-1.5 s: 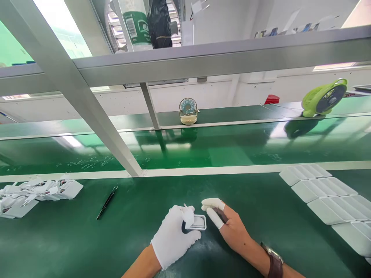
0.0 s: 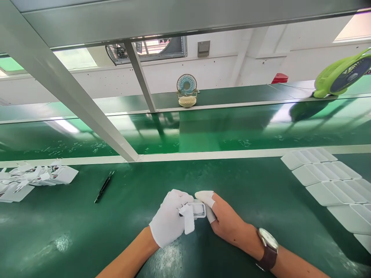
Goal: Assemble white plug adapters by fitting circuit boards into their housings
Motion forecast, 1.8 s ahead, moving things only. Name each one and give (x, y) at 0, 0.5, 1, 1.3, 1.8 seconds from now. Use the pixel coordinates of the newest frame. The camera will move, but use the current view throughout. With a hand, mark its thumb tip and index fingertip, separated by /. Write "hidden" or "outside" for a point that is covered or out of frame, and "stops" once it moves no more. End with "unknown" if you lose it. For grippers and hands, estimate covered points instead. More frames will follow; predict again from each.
white plug adapter housing: (195, 210) (191, 203) stops
left hand: (190, 212)/(193, 209) (188, 211)/(186, 206) (190, 211)/(188, 206) (191, 212)/(187, 206) (190, 211)/(186, 202)
right hand: (210, 209)/(196, 195) (212, 215)/(200, 202) (214, 199)/(204, 200) (213, 200)/(203, 202) (208, 203)/(200, 190)

